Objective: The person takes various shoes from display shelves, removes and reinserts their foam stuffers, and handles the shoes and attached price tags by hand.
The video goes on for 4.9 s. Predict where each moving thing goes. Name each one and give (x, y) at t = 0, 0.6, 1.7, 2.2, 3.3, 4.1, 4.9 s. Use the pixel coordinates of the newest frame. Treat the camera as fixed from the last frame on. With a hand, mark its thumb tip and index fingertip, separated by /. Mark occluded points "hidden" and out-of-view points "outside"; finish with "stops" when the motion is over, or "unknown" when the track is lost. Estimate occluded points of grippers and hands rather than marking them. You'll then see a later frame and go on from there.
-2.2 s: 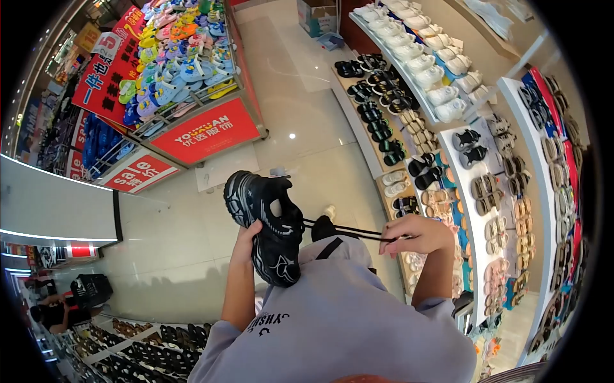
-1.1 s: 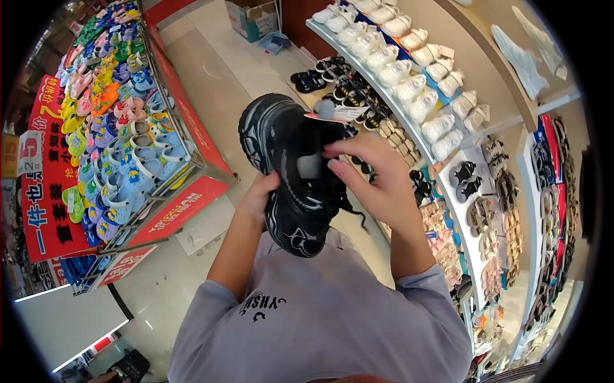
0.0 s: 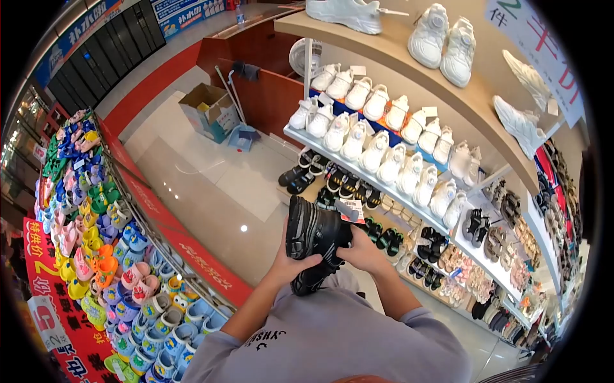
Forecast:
black sneaker with silver trim and price tag: (317, 243) (322, 186) (282, 181) (317, 212) (462, 287) (507, 324) (517, 370)
white foam shoe stuffer: hidden hidden hidden (347, 234) (440, 334) (525, 335) hidden
left hand: (319, 257)/(297, 218) (314, 178)/(318, 137) (280, 164)/(316, 143) (319, 191)/(351, 169) (486, 231)/(495, 240) (529, 293)/(530, 315) (530, 359)/(528, 359)
right hand: (337, 249)/(330, 225) (338, 200)/(340, 183) (293, 194)/(313, 183) (336, 232)/(355, 226) (444, 338)/(450, 329) (524, 342)/(519, 343) unknown

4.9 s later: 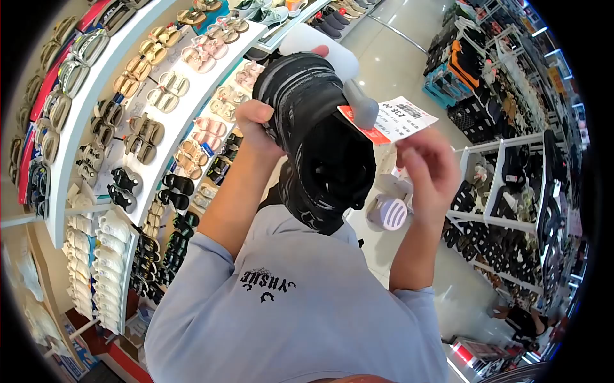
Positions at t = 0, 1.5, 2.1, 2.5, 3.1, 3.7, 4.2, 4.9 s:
black sneaker with silver trim and price tag: (315, 142) outside outside (426, 4) outside outside outside outside
white foam shoe stuffer: (320, 50) outside outside outside outside outside outside outside
left hand: (265, 106)/(319, 52) outside outside outside outside outside outside outside
right hand: (400, 157)/(405, 137) outside (416, 1)/(412, 0) (433, 17)/(426, 13) (433, 7)/(427, 4) outside outside outside

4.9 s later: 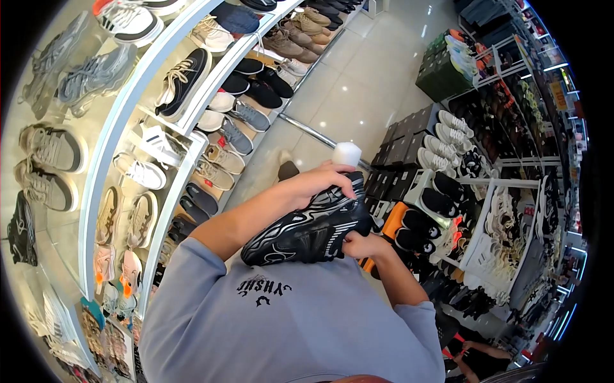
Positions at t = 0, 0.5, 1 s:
black sneaker with silver trim and price tag: (312, 225) (331, 93) (309, 14)
white foam shoe stuffer: (346, 156) (355, 35) outside
left hand: (347, 193)/(355, 173) (358, 50)/(373, 55) outside
right hand: (339, 244)/(324, 239) (360, 120)/(359, 122) (363, 38)/(348, 31)

